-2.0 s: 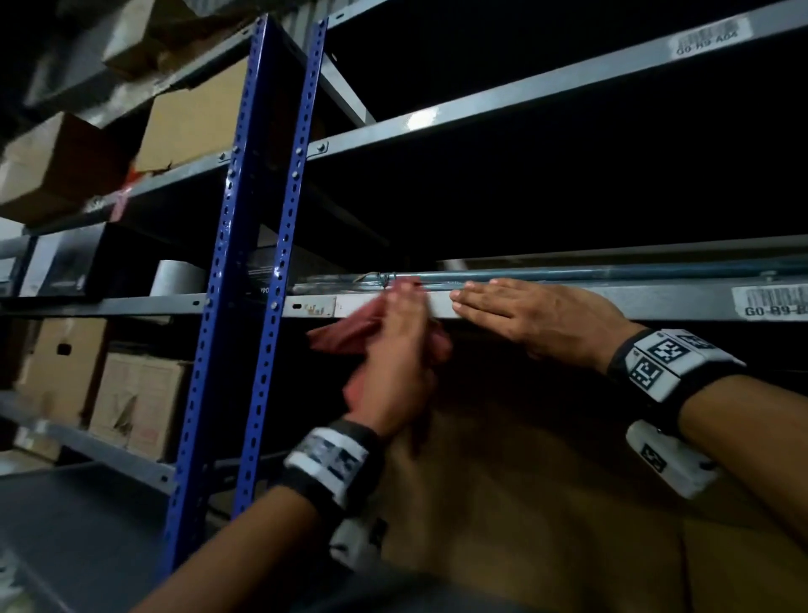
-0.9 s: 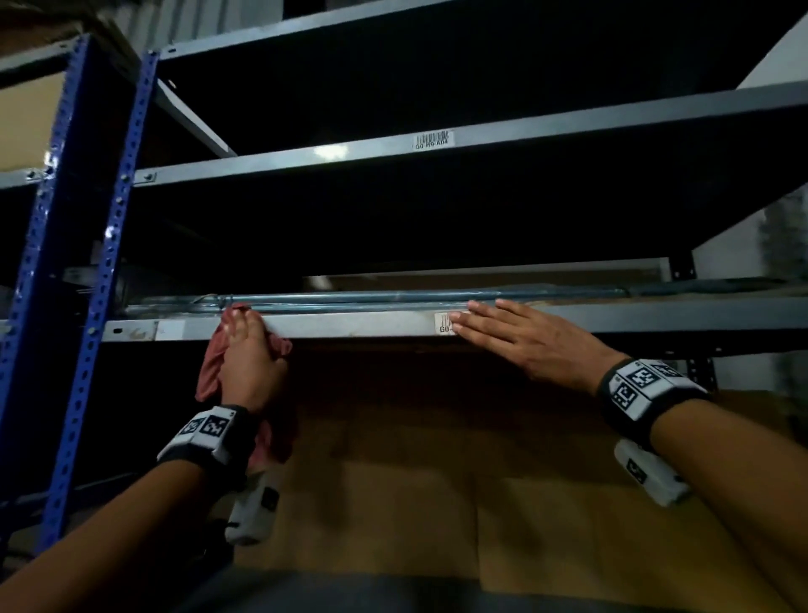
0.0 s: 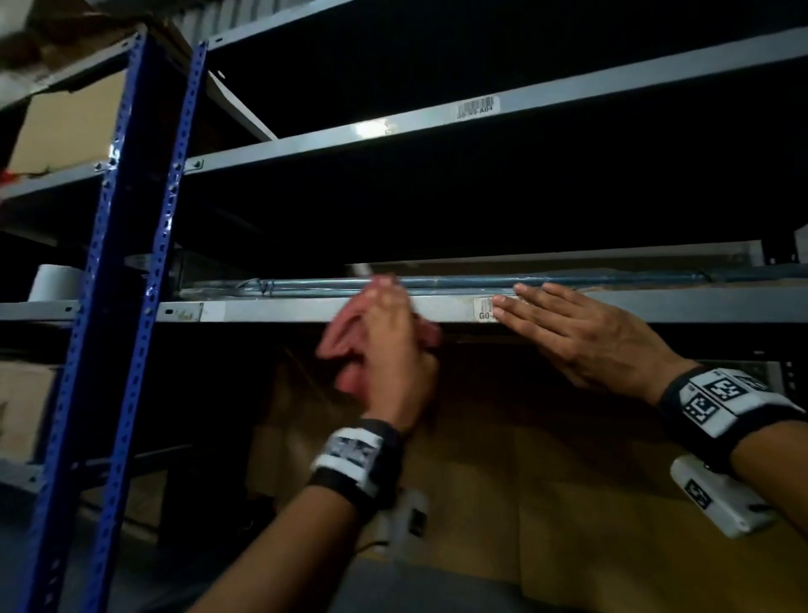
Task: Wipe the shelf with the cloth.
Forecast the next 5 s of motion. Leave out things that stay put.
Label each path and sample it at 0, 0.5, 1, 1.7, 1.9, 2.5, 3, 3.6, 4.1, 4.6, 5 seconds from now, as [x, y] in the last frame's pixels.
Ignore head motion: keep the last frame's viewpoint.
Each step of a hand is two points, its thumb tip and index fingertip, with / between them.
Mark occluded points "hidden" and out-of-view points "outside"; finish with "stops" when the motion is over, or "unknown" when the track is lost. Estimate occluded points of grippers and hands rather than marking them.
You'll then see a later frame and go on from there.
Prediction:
red cloth: [361, 334] [292, 342] [386, 326] [447, 332] [579, 339] [525, 351] [591, 337] [784, 319] outside outside outside
left hand: [413, 354]/[394, 289] [344, 347]/[321, 290] [447, 353]/[430, 280] [507, 352]/[482, 284] [644, 358]/[627, 272] [584, 355]/[559, 277] [579, 349]/[593, 271] outside outside outside outside
right hand: [545, 341]/[505, 307] [547, 357]/[506, 305] [559, 368]/[508, 305] outside outside outside outside outside outside outside outside

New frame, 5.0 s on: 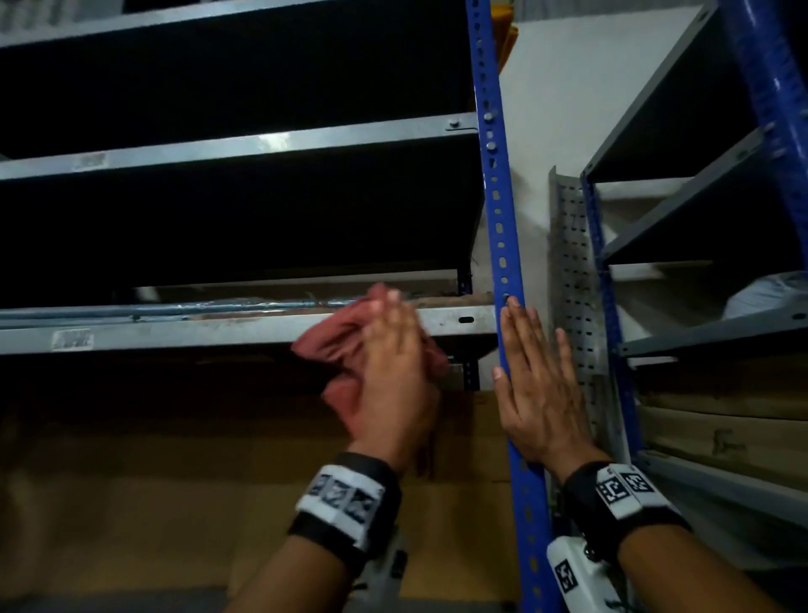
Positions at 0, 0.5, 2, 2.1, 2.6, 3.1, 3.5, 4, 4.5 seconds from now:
red cloth: [356, 346] [450, 319] [362, 555] [438, 491] [493, 296] [488, 337] [491, 347] [490, 350] [501, 413]
left hand: [406, 367]/[401, 295] [479, 353]/[485, 286] [308, 443]/[319, 428] [326, 428]/[340, 406] [421, 347]/[430, 297] [429, 356]/[430, 301] stops
right hand: [500, 369]/[512, 312] [504, 371]/[514, 312] [367, 470]/[364, 476] [447, 415]/[451, 413] [512, 328]/[514, 254] [468, 364]/[499, 305] [497, 381]/[498, 320] [501, 377]/[505, 312] [507, 446]/[511, 379]

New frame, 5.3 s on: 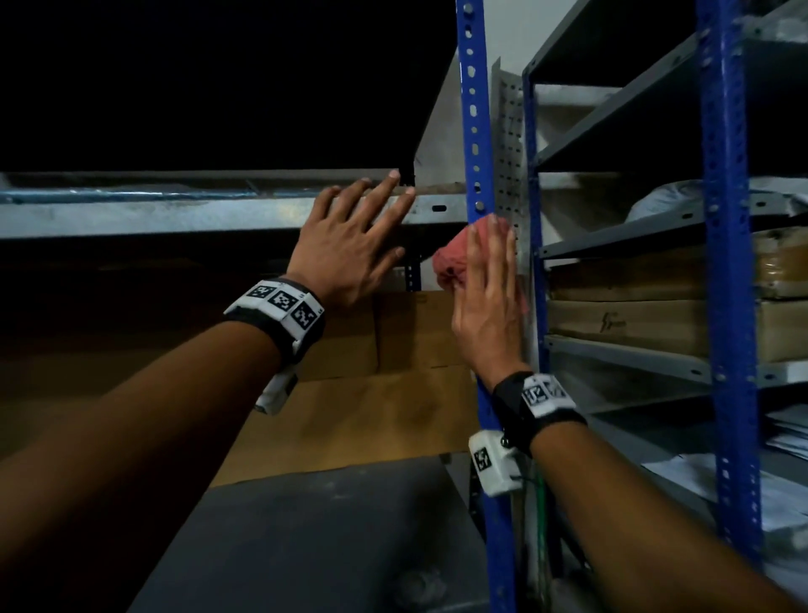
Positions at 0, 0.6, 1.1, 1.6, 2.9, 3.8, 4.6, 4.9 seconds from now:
red cloth: [465, 255] [467, 264] [475, 411] [484, 497] [497, 606] [504, 611] outside outside
left hand: [403, 249]/[404, 189] [404, 247]/[406, 187] [503, 328]/[515, 299] [497, 326]/[515, 291] [513, 457]/[524, 415] [516, 458]/[520, 416] outside outside
right hand: [465, 283]/[485, 229] [463, 298]/[483, 238] [484, 449]/[483, 382] [483, 533]/[488, 476] outside/[499, 576] outside/[520, 580] outside outside

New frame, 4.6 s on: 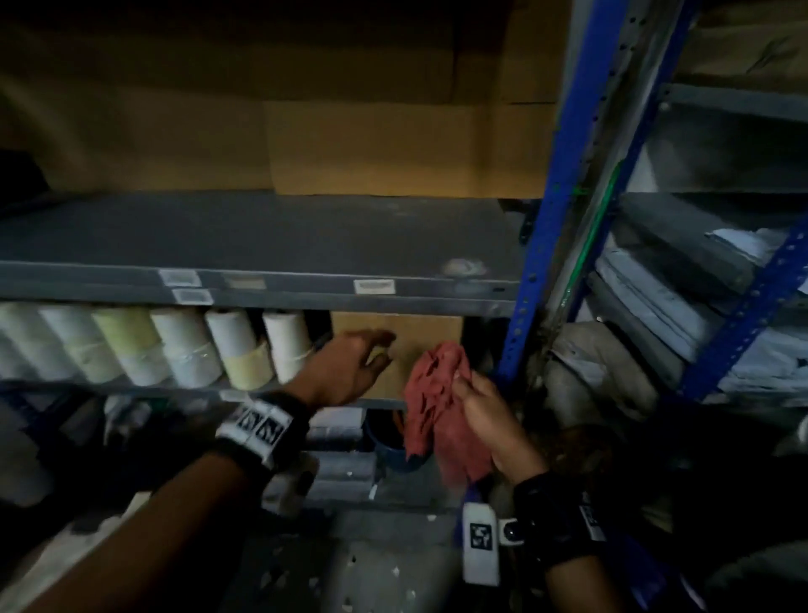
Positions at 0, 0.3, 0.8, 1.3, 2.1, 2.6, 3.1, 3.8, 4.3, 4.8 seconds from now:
red cloth: [442, 411] [307, 458] [174, 465] [132, 478] [157, 473] [227, 507] [314, 474] [327, 469] stops
left hand: [395, 347]/[396, 337] [270, 439]/[279, 432] [125, 473]/[140, 445] [86, 501]/[79, 474] [112, 485]/[124, 479] [195, 522]/[186, 510] [292, 475]/[280, 475] [298, 494]/[296, 490] [188, 606]/[197, 603] outside
right hand: [452, 374]/[443, 365] [327, 390]/[294, 415] [180, 440]/[183, 419] [153, 453]/[121, 434] [170, 467]/[154, 430] [242, 505]/[236, 480] [328, 477]/[331, 461] [348, 487]/[339, 482] [270, 551]/[261, 542] [145, 587]/[132, 579]

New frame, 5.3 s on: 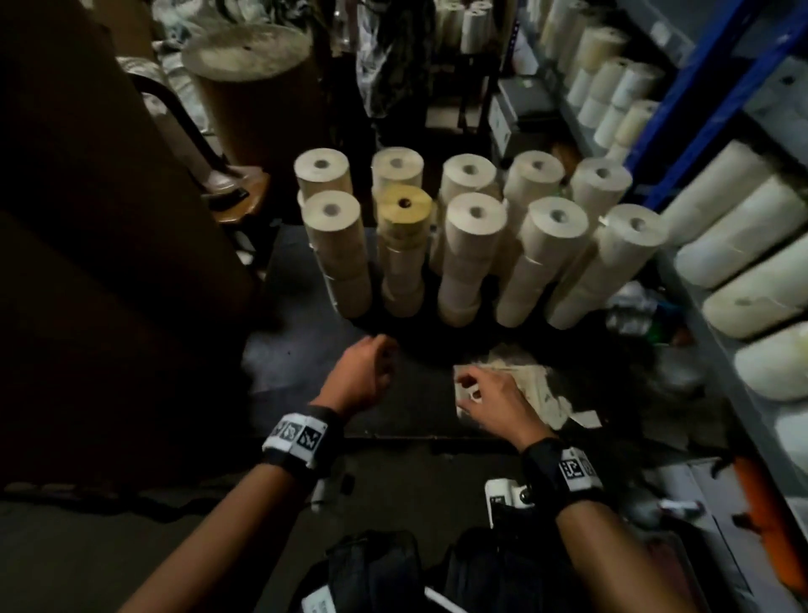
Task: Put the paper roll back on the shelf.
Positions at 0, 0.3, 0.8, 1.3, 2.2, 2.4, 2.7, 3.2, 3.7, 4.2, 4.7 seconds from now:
cream paper roll: [333, 224] [333, 224] [330, 221] [264, 271] [344, 366] [407, 388] [533, 414] outside outside outside outside
off-white paper roll: [342, 258] [342, 258] [342, 258] [336, 251] [419, 413] [484, 454] [623, 498] outside outside outside outside
left hand: [390, 371]/[394, 354] [346, 243]/[328, 210] [355, 239]/[340, 190] [282, 288]/[267, 243] [343, 403]/[363, 344] [405, 433]/[433, 372] [524, 481]/[579, 402] outside outside outside outside
right hand: [458, 402]/[456, 382] [394, 326]/[397, 303] [377, 283]/[372, 266] [304, 270]/[329, 219] [379, 419]/[427, 369] [441, 462]/[504, 413] [571, 514]/[677, 470] outside outside outside outside

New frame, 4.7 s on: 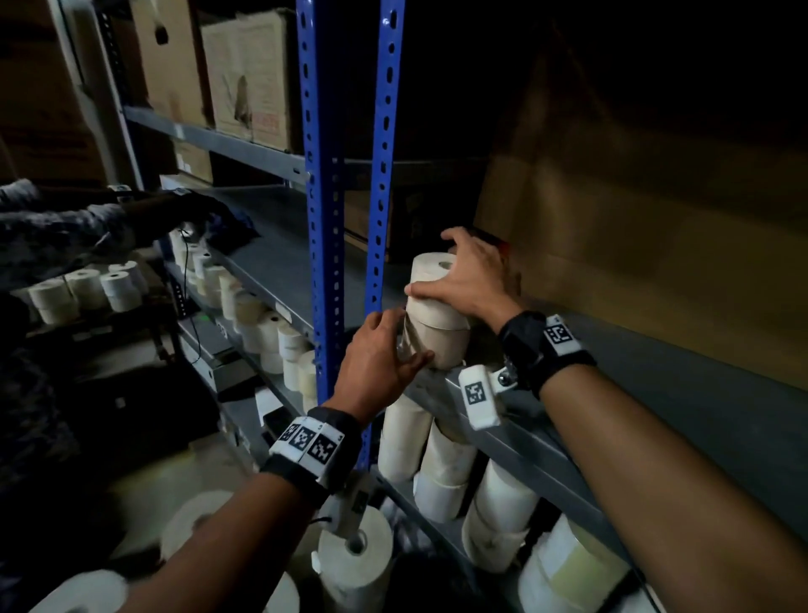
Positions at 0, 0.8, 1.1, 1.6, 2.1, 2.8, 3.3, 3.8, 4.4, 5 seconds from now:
cream paper roll: [437, 339] [436, 336] [429, 334] [412, 324] [411, 325] [411, 325] hidden hidden hidden hidden
off-white paper roll: [438, 288] [444, 283] [439, 280] [421, 274] [418, 273] [418, 273] hidden hidden hidden hidden
left hand: [432, 353]/[411, 315] [434, 311]/[409, 327] [413, 349]/[403, 344] [412, 389]/[402, 369] [502, 477]/[499, 417] outside outside outside outside outside
right hand: [400, 289]/[440, 240] [440, 320]/[455, 299] [427, 317]/[453, 302] [412, 322]/[443, 308] [571, 533]/[574, 479] outside outside outside outside outside

